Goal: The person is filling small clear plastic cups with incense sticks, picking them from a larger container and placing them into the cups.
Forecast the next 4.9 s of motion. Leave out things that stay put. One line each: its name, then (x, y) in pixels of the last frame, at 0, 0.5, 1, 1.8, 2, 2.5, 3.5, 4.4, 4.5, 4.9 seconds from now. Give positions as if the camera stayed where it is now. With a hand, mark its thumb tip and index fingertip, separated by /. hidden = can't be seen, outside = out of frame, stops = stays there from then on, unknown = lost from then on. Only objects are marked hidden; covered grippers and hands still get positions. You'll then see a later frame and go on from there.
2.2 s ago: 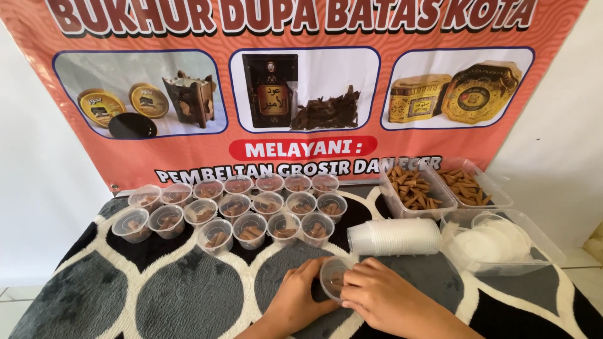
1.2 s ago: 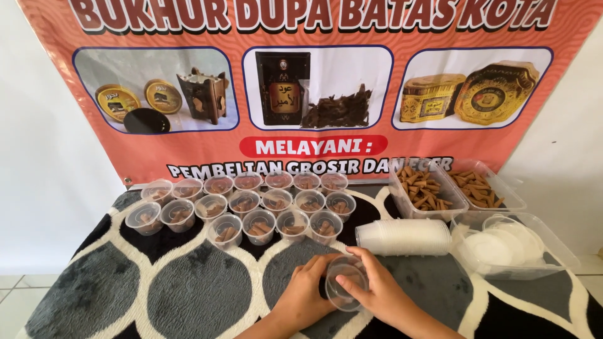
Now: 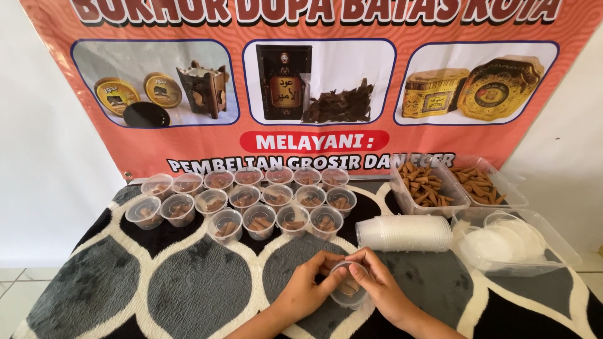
clear plastic cup with lid and incense cones: (349, 283) (353, 281) (355, 256) (350, 276) (351, 278) (351, 276) (353, 271) (355, 267) (354, 266) (343, 286)
left hand: (345, 271)/(346, 263) (346, 272)/(345, 267) (344, 265)/(337, 251) (345, 269)/(344, 256) (347, 272)/(344, 262) (345, 267)/(341, 254) (348, 272)/(344, 248) (353, 278)/(348, 261) (363, 309)/(346, 246) (353, 311)/(337, 273)
right hand: (351, 263)/(345, 268) (353, 262)/(349, 273) (369, 246)/(363, 235) (350, 265)/(343, 255) (349, 269)/(343, 256) (351, 265)/(345, 256) (355, 263)/(349, 247) (358, 262)/(350, 256) (358, 257)/(348, 265) (349, 266)/(342, 279)

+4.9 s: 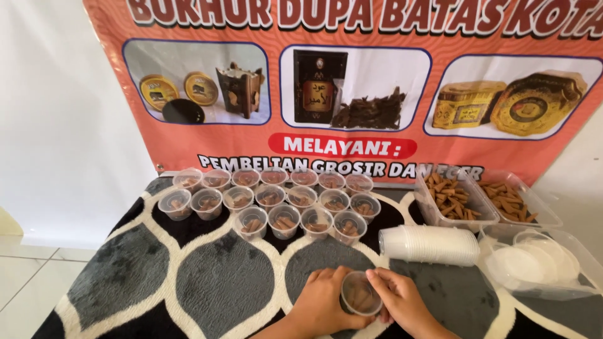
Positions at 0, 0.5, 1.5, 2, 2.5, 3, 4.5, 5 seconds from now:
clear plastic cup with lid and incense cones: (361, 293) (268, 298) (213, 237) (214, 225) stops
left hand: (370, 319)/(355, 279) (282, 326)/(269, 282) (227, 255)/(210, 273) (227, 259)/(225, 253) (225, 260)/(223, 251) (233, 269)/(228, 252) (379, 254)/(389, 230) (389, 271)/(394, 231)
right hand: (368, 273)/(359, 285) (370, 273)/(357, 285) (365, 279)/(356, 290) (365, 280)/(356, 290) (365, 282)/(355, 290) (364, 281)/(356, 291) (402, 261)/(401, 229) (405, 259)/(408, 230)

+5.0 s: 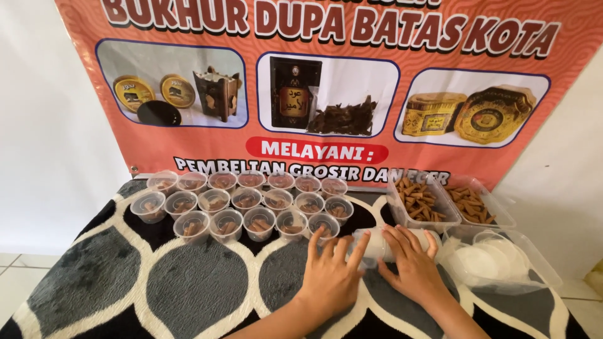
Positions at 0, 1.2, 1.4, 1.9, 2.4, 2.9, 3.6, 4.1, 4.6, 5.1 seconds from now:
clear plastic cup: (361, 246) (379, 292) (373, 290) (362, 279) (355, 270) (352, 267) (351, 271) stops
brown incense cone: hidden hidden hidden hidden (398, 208) (356, 257) hidden hidden (346, 273) (346, 273)
left hand: (363, 271)/(368, 233) (365, 285)/(388, 275) (364, 278)/(379, 257) (374, 306)/(378, 256) (354, 290)/(365, 243) (353, 288)/(355, 244) (350, 287)/(360, 243) (349, 287)/(361, 244) (348, 290)/(363, 252) (348, 291)/(365, 254)
right hand: (379, 260)/(382, 232) (407, 206)/(410, 218) (411, 209)/(419, 240) (421, 209)/(409, 212) (408, 203)/(392, 207) (359, 251)/(356, 272) (345, 271)/(349, 285) (347, 281)/(347, 289) (438, 208)/(430, 213) (437, 208)/(428, 220)

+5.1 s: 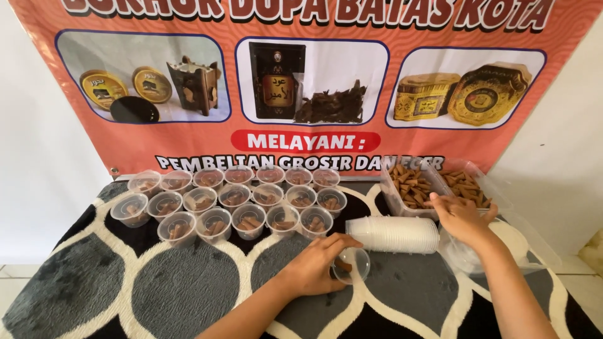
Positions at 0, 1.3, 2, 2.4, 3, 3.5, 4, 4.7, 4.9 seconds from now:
brown incense cone: hidden (433, 193) (353, 260) stops
left hand: (345, 284)/(361, 246) (345, 284)/(361, 247) (349, 283)/(352, 231) (348, 280)/(353, 230) (349, 281)/(354, 232) (348, 285)/(354, 232) (352, 284)/(357, 233) stops
right hand: (434, 195)/(425, 206) (439, 182)/(426, 189) (353, 258)/(374, 277) (342, 261)/(360, 281) (344, 265)/(341, 269) (371, 228)/(364, 225) (417, 196)/(418, 198) (411, 194)/(424, 214) (411, 193)/(416, 197)

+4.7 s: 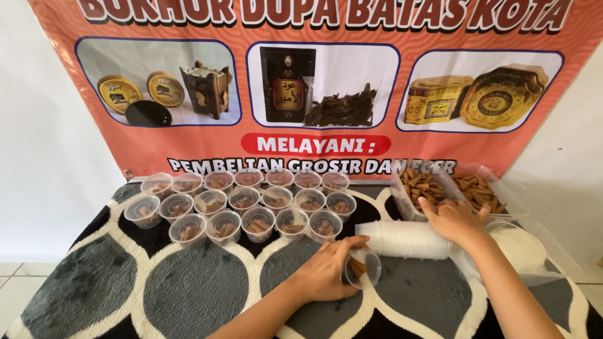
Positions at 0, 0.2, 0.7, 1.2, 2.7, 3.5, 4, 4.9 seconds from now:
brown incense cone: hidden hidden (427, 197) (396, 211) (356, 266) hidden hidden hidden
right hand: (422, 198)/(436, 220) (422, 198)/(427, 202) (422, 201)/(425, 210) (400, 226)/(387, 220) (367, 299)/(352, 278) (351, 303)/(344, 270) (357, 308)/(360, 274) (429, 202)/(419, 207)

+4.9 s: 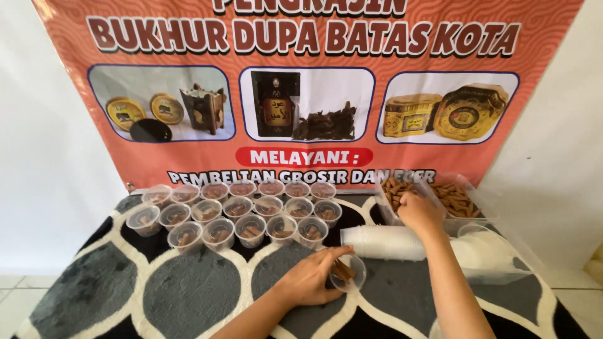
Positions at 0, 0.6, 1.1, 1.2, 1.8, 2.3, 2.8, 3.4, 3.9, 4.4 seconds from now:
brown incense cone: hidden hidden (385, 217) (372, 240) (344, 271) (346, 273) hidden hidden hidden hidden
left hand: (342, 291)/(352, 250) (342, 291)/(352, 250) (343, 290)/(351, 246) (346, 289)/(348, 243) stops
right hand: (409, 208)/(401, 213) (407, 214)/(409, 221) (386, 212)/(379, 218) (371, 231)/(370, 248) (365, 267)/(357, 286) (366, 265)/(353, 285) (418, 207)/(399, 201) (399, 205)/(397, 207) (397, 206)/(407, 227) (398, 206)/(397, 220)

